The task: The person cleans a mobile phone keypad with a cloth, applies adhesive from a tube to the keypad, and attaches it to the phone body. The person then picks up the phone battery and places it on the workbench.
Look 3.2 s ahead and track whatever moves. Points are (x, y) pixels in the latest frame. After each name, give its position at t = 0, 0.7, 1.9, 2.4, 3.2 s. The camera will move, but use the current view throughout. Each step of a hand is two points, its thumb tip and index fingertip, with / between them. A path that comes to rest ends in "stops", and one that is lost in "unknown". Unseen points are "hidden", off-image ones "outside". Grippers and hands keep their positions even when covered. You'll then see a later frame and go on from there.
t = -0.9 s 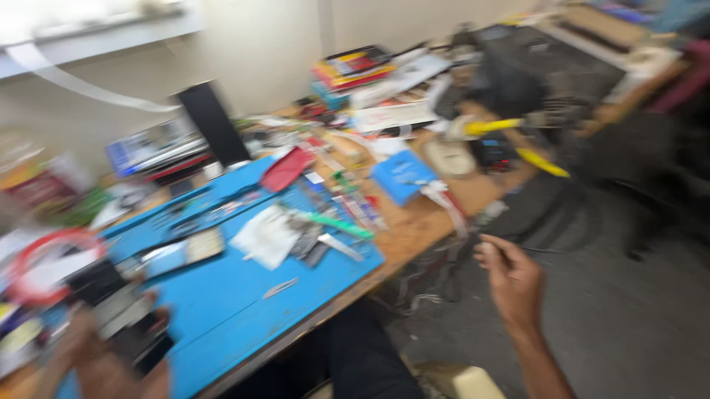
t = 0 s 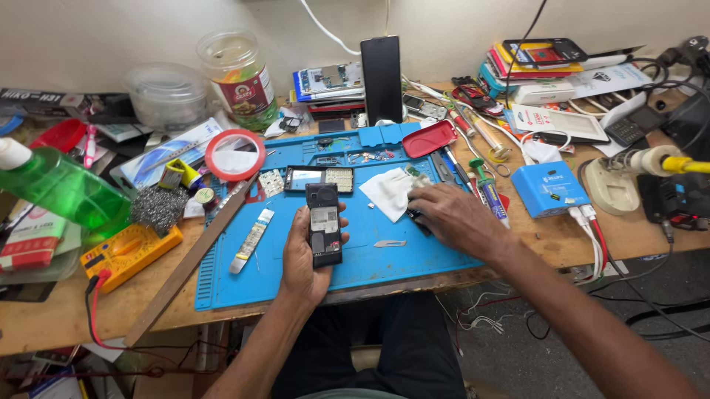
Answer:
black keypad mobile phone: (324, 225) (323, 221) (355, 219) (350, 219) (358, 211)
black phone battery: (418, 217) (409, 175) (357, 224) (350, 226) hidden
left hand: (301, 209)/(322, 203) (302, 208)/(322, 202) (330, 203)/(354, 195) (327, 201)/(351, 195) (367, 240)/(360, 208)
right hand: (420, 221)/(411, 204) (428, 175)/(412, 162) (370, 218)/(360, 196) (359, 228)/(345, 205) (394, 241)/(398, 218)

